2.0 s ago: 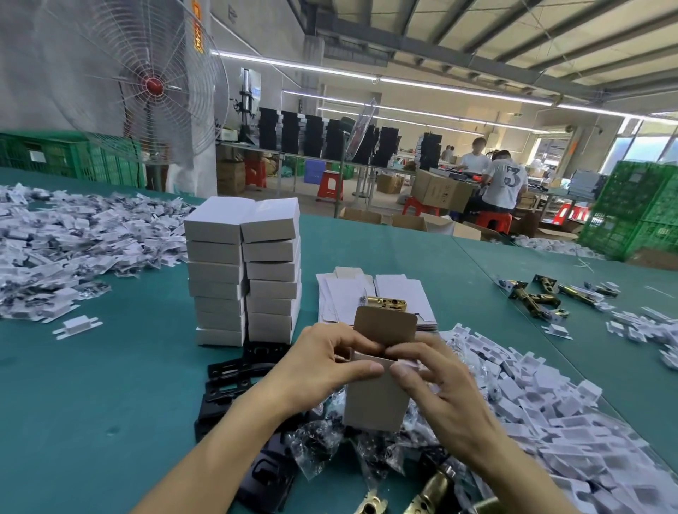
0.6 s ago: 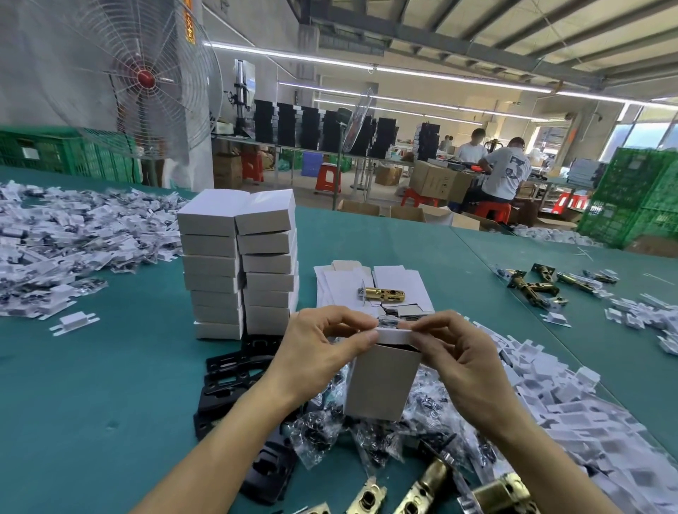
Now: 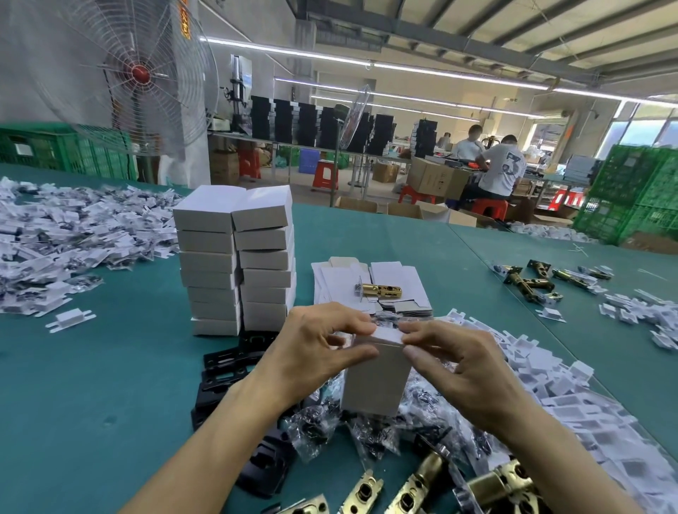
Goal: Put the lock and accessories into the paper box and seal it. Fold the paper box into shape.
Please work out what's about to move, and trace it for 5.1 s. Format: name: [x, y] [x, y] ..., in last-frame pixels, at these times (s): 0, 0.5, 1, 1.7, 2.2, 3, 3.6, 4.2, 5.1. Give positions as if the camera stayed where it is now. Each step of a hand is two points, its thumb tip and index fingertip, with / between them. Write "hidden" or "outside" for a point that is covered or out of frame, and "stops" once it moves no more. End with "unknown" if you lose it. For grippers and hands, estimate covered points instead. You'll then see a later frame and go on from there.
white paper box: [377, 373] [372, 370] [350, 298] [365, 308] [316, 306] [330, 303] [322, 302] stops
left hand: [375, 351]/[374, 330] [373, 341]/[376, 331] [358, 292]/[329, 273] [367, 312]/[341, 302] [318, 314]/[301, 319] [329, 319]/[314, 315] [338, 325]/[313, 311] [333, 318]/[308, 301] [327, 320]/[299, 313]
right hand: [406, 351]/[398, 343] [398, 356]/[389, 338] [391, 307]/[395, 298] [384, 316]/[396, 296] [372, 350]/[364, 344] [379, 307]/[365, 302] [355, 315]/[346, 309] [346, 299]/[346, 296] [346, 301]/[357, 311]

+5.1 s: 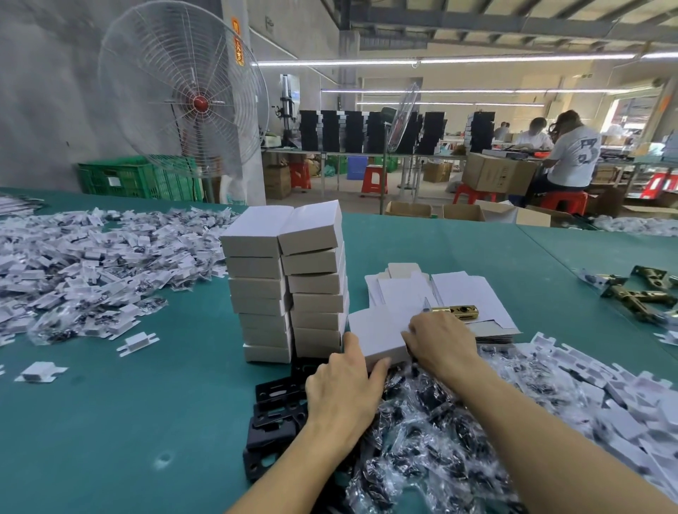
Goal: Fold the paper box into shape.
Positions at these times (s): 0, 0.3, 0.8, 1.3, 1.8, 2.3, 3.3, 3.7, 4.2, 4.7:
white paper box folded from a flat blank: [405, 294] [405, 294] [405, 290] [392, 288] [407, 326] [415, 371] [429, 416] [433, 394] [418, 376] [433, 391]
left hand: [385, 350]/[354, 339] [386, 349]/[350, 330] [386, 358]/[356, 349] [388, 356]/[359, 340] [407, 282]/[424, 332] [401, 296]/[445, 351] [462, 475]/[435, 334] [466, 444]/[443, 326] [448, 403]/[409, 358] [446, 416]/[421, 365]
right hand: [406, 324]/[419, 335] [404, 325]/[419, 329] [416, 330]/[409, 317] [419, 305]/[419, 304] [435, 344]/[431, 351] [441, 390]/[423, 365] [447, 413]/[454, 352] [446, 378]/[487, 361] [429, 390]/[412, 385] [464, 380]/[467, 354]

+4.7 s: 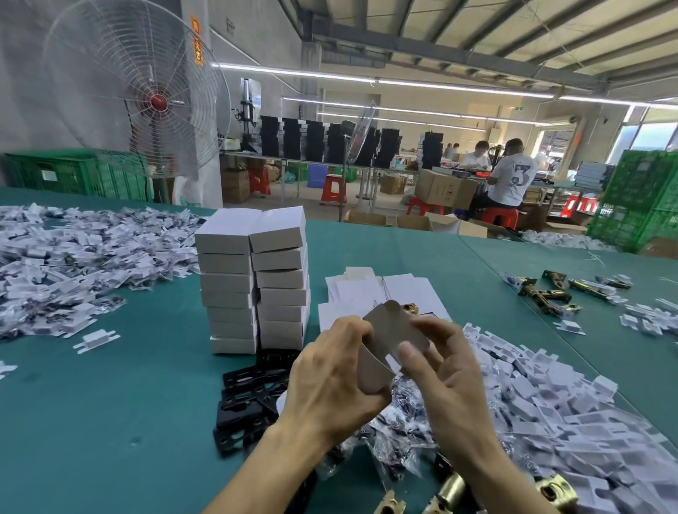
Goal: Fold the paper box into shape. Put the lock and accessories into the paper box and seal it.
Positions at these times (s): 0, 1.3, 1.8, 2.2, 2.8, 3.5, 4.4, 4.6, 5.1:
white paper box folded from a flat blank: [378, 357] [377, 367] [369, 362] [363, 361] [364, 378] [358, 383] [357, 335] [352, 333] [348, 317]
brass door latch: [448, 495] [448, 495] [448, 495] [448, 495] [448, 495] [448, 495] [448, 495] outside [444, 470]
left hand: [389, 381]/[370, 340] [398, 394]/[376, 308] [395, 382]/[367, 319] [408, 368]/[363, 318] [409, 376]/[382, 308] [382, 332]/[382, 309] [401, 341]/[373, 305] [408, 351]/[356, 306] [380, 337]/[361, 309]
right hand: [400, 345]/[404, 326] [395, 358]/[388, 347] [389, 363]/[382, 337] [379, 358]/[376, 338] [402, 347]/[394, 333] [389, 355]/[378, 336] [404, 421]/[388, 391] [442, 487]/[415, 482] [428, 472]/[421, 452]

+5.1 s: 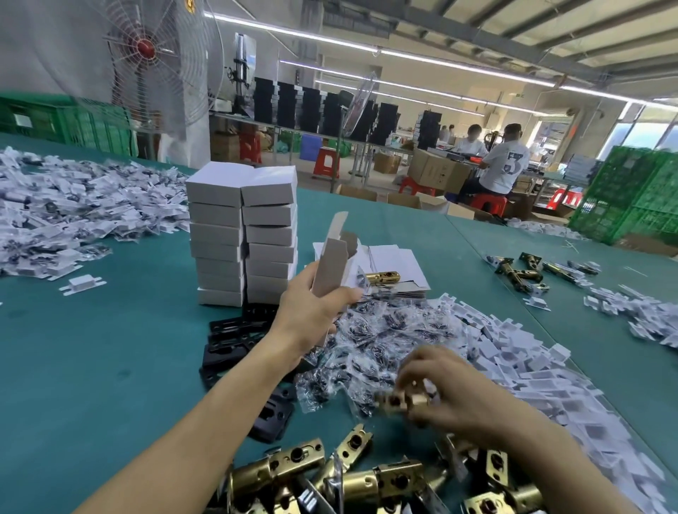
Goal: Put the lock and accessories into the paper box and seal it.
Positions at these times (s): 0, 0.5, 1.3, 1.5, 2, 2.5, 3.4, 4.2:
white paper box folded from a flat blank: [333, 270] [363, 302] [357, 291] [344, 283] [346, 278] [354, 279] [360, 290] [279, 225]
brass door latch: [408, 401] [429, 253] hidden hidden hidden hidden hidden hidden
small white plastic insert: hidden hidden hidden hidden hidden [483, 333] [383, 264] hidden
left hand: [361, 289]/[346, 265] [369, 345]/[375, 291] [371, 323]/[373, 290] [366, 303]/[353, 272] [368, 300]/[360, 276] [373, 308]/[365, 286] [366, 327]/[373, 298] [294, 251]/[285, 241]
right hand: [395, 409]/[390, 393] [404, 266]/[469, 204] [369, 266]/[367, 272] [429, 283]/[421, 274] [487, 345]/[480, 340] [491, 337]/[483, 339] [393, 273]/[378, 268] [279, 363]/[262, 336]

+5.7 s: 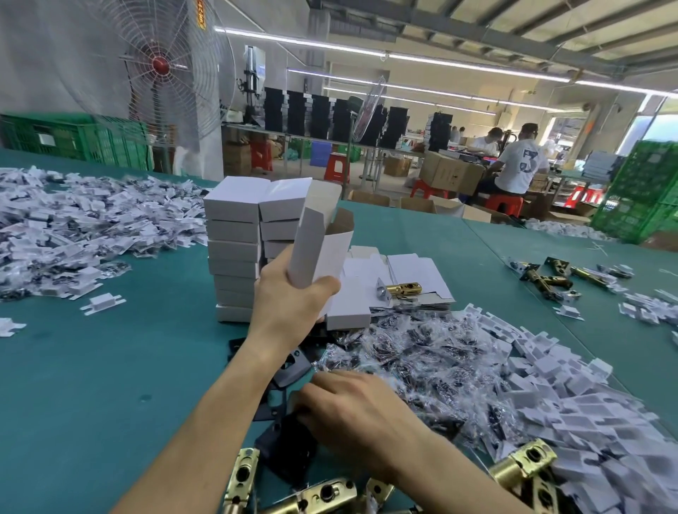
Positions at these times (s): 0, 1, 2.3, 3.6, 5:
white paper box folded from a flat blank: [321, 246] [328, 254] [360, 283] [343, 281] [368, 308]
black strike plate: [291, 432] [298, 423] [424, 252] hidden hidden
small clear bag of screws: hidden hidden hidden [391, 389] [374, 283]
left hand: [335, 278]/[329, 265] [343, 284]/[337, 268] [365, 312]/[366, 273] [368, 300]/[355, 278] [380, 335]/[388, 311]
right hand: [305, 411]/[300, 406] [297, 433]/[299, 414] [432, 260]/[425, 257] [385, 393]/[378, 366] [376, 283]/[349, 290]

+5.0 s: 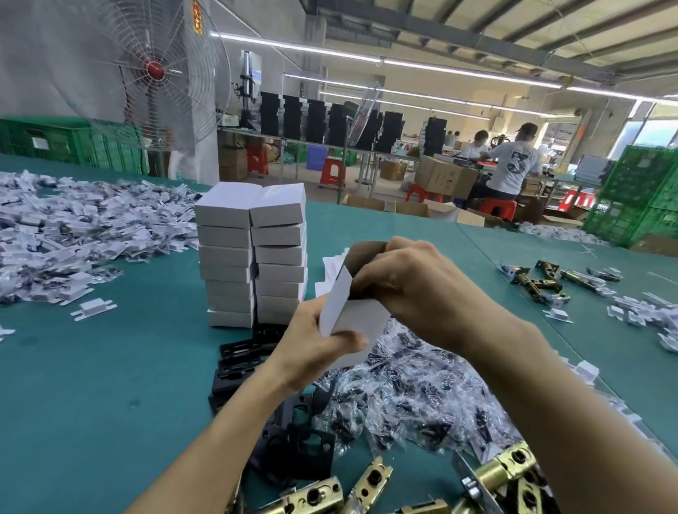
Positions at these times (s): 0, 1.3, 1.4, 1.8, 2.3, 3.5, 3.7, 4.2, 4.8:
white paper box folded from a flat blank: [355, 313] [387, 369] [388, 370] [388, 371] [388, 371] [391, 347] [374, 325] [348, 306] [339, 295]
left hand: [366, 339]/[375, 316] [393, 363]/[384, 351] [392, 362]/[390, 342] [395, 349]/[370, 320] [383, 337]/[384, 324] [374, 347]/[364, 312] [368, 329]/[357, 313] [331, 308]/[342, 322] [346, 332]/[328, 299]
right hand: [362, 288]/[336, 295] [403, 343]/[414, 303] [407, 336]/[404, 316] [405, 341]/[405, 324] [418, 349]/[408, 330] [411, 340]/[416, 315] [396, 315]/[402, 296] [354, 323]/[353, 298] [389, 276]/[389, 302]

